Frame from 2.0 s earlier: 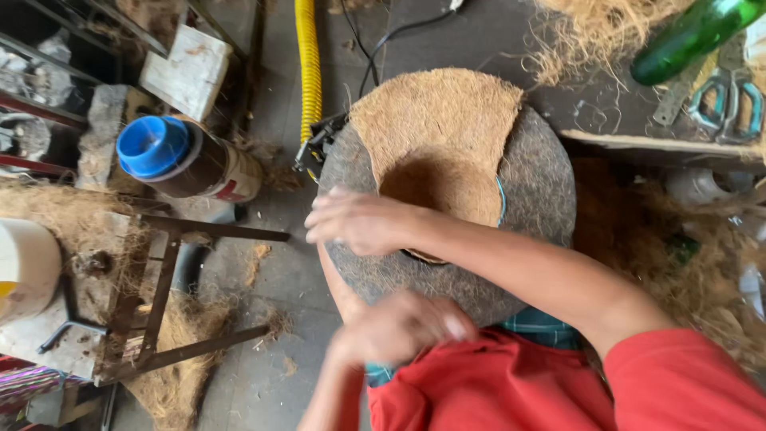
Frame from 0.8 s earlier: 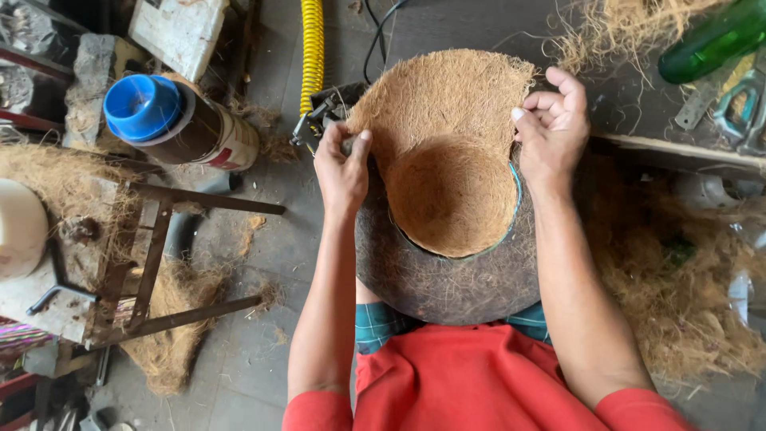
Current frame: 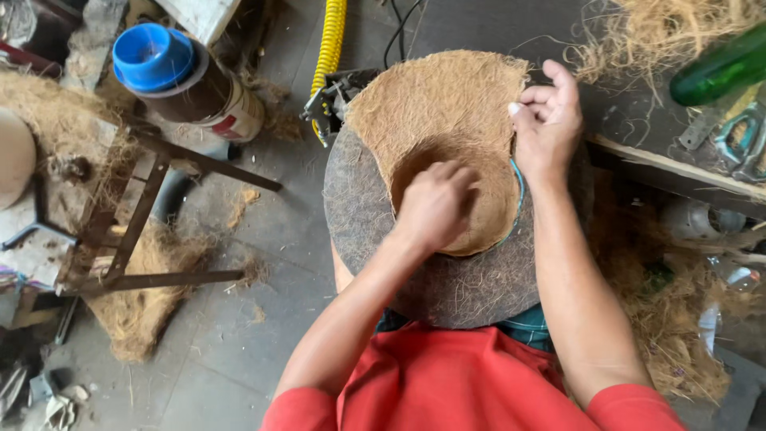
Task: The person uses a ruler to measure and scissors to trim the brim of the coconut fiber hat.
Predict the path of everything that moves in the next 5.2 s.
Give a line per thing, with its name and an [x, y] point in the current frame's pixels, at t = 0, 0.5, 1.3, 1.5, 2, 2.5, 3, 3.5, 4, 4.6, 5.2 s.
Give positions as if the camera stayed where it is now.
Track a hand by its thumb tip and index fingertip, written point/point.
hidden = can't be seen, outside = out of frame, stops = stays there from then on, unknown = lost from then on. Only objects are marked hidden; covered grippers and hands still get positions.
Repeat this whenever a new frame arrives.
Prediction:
green glass bottle: [722, 69] [722, 69] [722, 69] [761, 33] [582, 133] [477, 128] [483, 133] [499, 112] [495, 69] [522, 91] [512, 93]
coconut fiber hat: [448, 144] [439, 132] [445, 138] [448, 133] [466, 124] [442, 139] [445, 129] [441, 136] stops
left hand: [476, 191]/[476, 180] [477, 160]/[488, 154] [491, 173]/[486, 156] [498, 168]/[498, 148] [475, 180]/[487, 131] [476, 225]/[463, 214] [489, 221]/[472, 220] [488, 168]/[478, 104] [489, 29]/[460, 18] [497, 83]/[483, 51] [516, 41]/[493, 8]
right hand: [514, 104]/[547, 65] [494, 130]/[493, 116] outside outside [633, 103]/[669, 64] [481, 82]/[500, 74] [504, 77]/[535, 51] [565, 78]/[572, 82] [516, 42]/[515, 52] [497, 124]/[530, 78] [524, 89]/[545, 95]

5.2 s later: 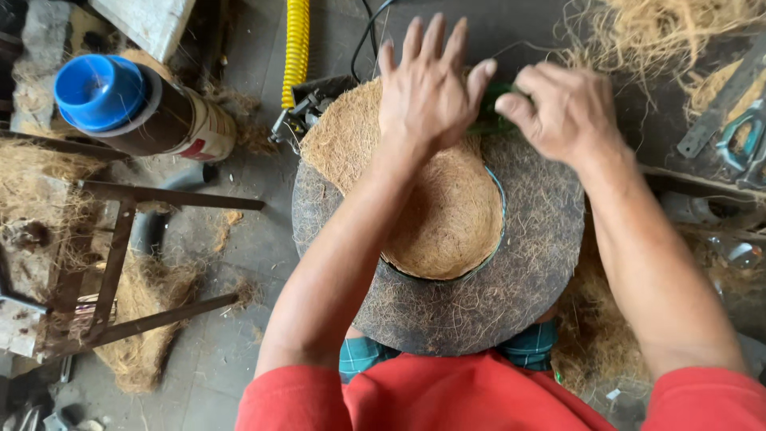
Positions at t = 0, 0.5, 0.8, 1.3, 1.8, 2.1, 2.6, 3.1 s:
green glass bottle: [493, 108] [488, 73] [501, 113] [489, 79] [467, 170] [423, 159] [425, 136] [426, 111]
left hand: [491, 64]/[462, 22] outside/[455, 25] [508, 101]/[480, 34] outside [463, 191]/[433, 154] [416, 188]/[382, 147] unknown
right hand: [505, 113]/[529, 109] [508, 24]/[531, 67] [508, 124]/[526, 109] [501, 26]/[527, 70] [474, 168]/[497, 153] [435, 144]/[459, 139] unknown

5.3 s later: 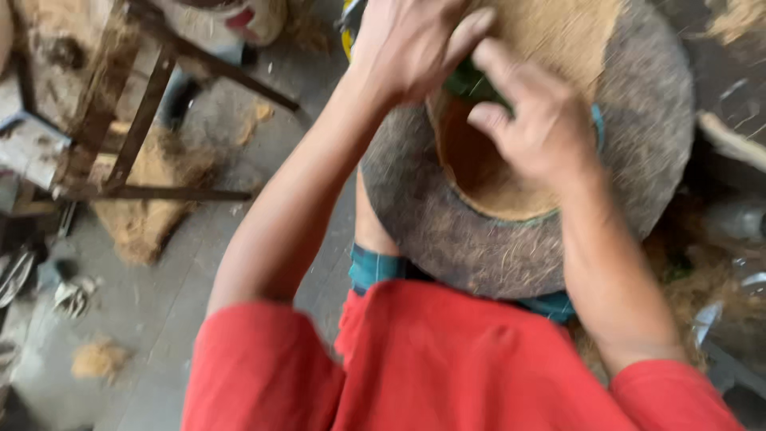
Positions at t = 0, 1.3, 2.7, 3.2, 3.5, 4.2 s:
green glass bottle: [474, 81] [641, 79] [562, 73] [570, 51] [566, 73] [628, 104]
right hand: [472, 112]/[486, 46] outside [578, 76]/[595, 24] [577, 55]/[603, 3] [572, 60]/[601, 12] [633, 92]/[683, 48]

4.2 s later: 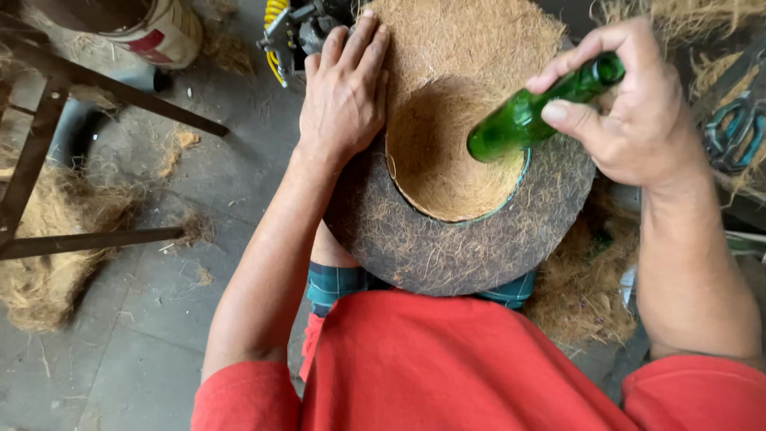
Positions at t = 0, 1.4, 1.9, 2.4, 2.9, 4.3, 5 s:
green glass bottle: [539, 110] [464, 212] [453, 137] [479, 128] [509, 94] [449, 138] [459, 131]
left hand: [388, 70]/[382, 28] [378, 67]/[376, 30] [378, 69]/[376, 29] [386, 71]/[384, 31] [383, 71]/[380, 37] [391, 70]/[378, 78] [395, 68]/[385, 46]
right hand: [540, 99]/[575, 59] [456, 255]/[478, 230] [461, 137]/[486, 109] [466, 138]/[478, 101] [493, 94]/[505, 68] [426, 157]/[436, 120] [445, 122]/[455, 110]

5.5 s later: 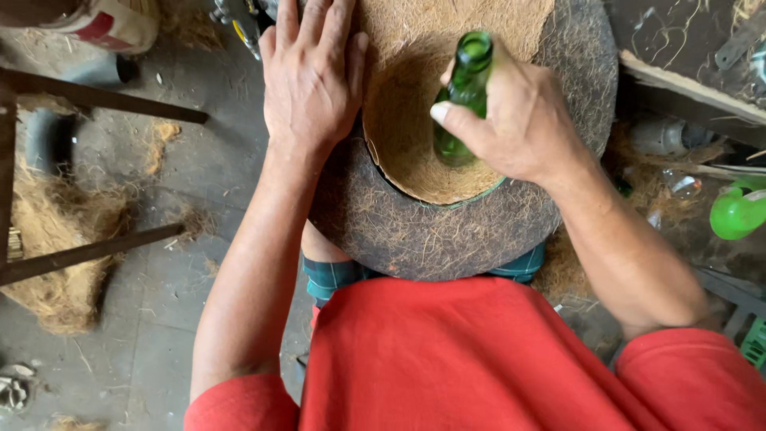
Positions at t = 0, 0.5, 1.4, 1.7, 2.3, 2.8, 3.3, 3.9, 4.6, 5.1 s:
green glass bottle: [464, 98] [518, 82] [483, 61] [479, 61] [411, 78] [432, 132] [448, 166] [401, 158] [532, 106] [474, 134]
left hand: [363, 35]/outside [362, 38]/[346, 14] [353, 40]/[344, 46] [348, 45]/[343, 49] [346, 54]/[345, 47] [339, 56]/[342, 52] [345, 43]/[346, 12] [346, 41]/outside [341, 50]/[343, 14] [344, 48]/[343, 39]
right hand: [442, 106]/[462, 74] [507, 77]/[510, 53] [460, 65]/[474, 34] [452, 64]/[470, 26] [397, 106]/[391, 66] [391, 161]/[435, 98] [424, 207]/[448, 166] [381, 184]/[396, 142] [509, 130]/[544, 79] [457, 151]/[478, 105]

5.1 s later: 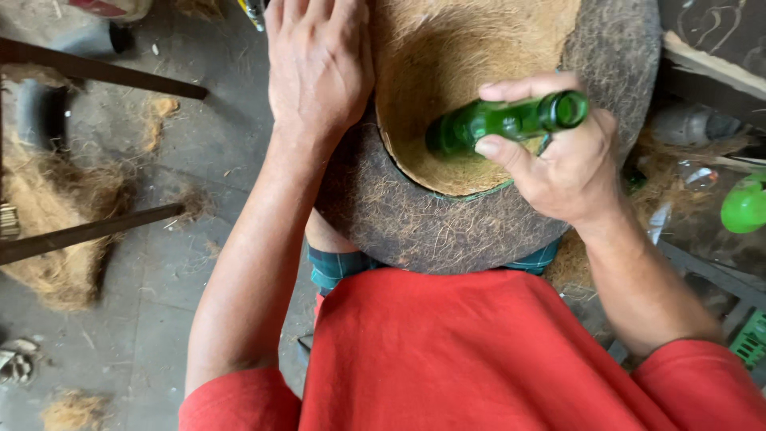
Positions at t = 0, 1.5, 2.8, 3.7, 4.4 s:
green glass bottle: [503, 122] [554, 61] [515, 26] [528, 75] [529, 38]
left hand: [360, 20]/[360, 10] [362, 28]/[363, 34] [358, 12]/outside [361, 18]/outside [363, 22]/outside
right hand: [483, 141]/[509, 90] [556, 28]/[563, 8] outside [539, 123]/[550, 54] [565, 41]/outside

